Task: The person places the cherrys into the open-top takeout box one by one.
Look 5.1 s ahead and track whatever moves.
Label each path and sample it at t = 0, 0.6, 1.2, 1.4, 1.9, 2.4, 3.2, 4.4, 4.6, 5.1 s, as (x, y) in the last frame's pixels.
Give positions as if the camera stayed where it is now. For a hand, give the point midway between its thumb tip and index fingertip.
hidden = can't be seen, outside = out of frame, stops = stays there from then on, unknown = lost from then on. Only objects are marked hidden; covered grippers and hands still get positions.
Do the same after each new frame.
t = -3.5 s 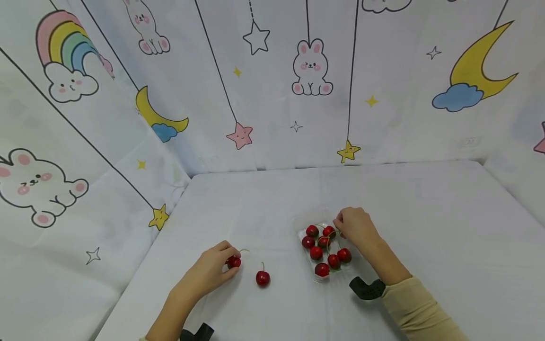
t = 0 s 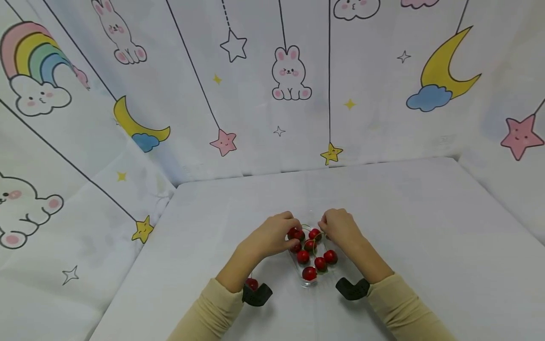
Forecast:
red cherry with stem: (294, 234) (300, 237) (304, 238) (305, 239) stops
left hand: (302, 240) (307, 242) (310, 243) (311, 244) (314, 246) (315, 248) (301, 240) (255, 288) stops

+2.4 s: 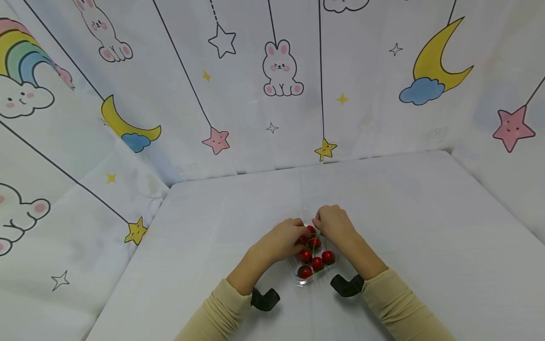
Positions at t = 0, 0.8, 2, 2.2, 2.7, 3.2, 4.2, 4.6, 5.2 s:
red cherry with stem: (245, 284) (245, 284) (245, 284) (244, 284) (243, 284) (244, 285) (246, 267) (260, 250) (290, 234)
left hand: (309, 246) (295, 238) (249, 287) (250, 290) (249, 291) (250, 290) (252, 272) (266, 255) (295, 239)

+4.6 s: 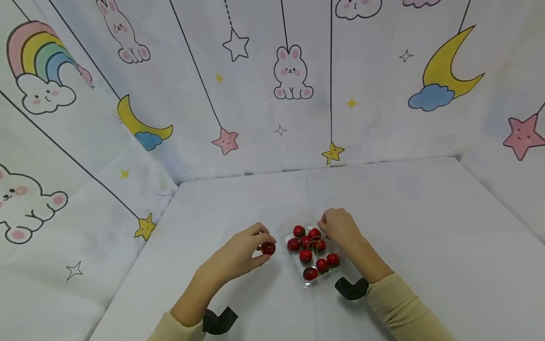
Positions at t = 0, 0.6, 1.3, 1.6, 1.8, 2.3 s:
red cherry with stem: (267, 248) (297, 234) (302, 242) (302, 245) (302, 247) hidden
left hand: (273, 253) (302, 239) (307, 246) (307, 251) (308, 253) unknown

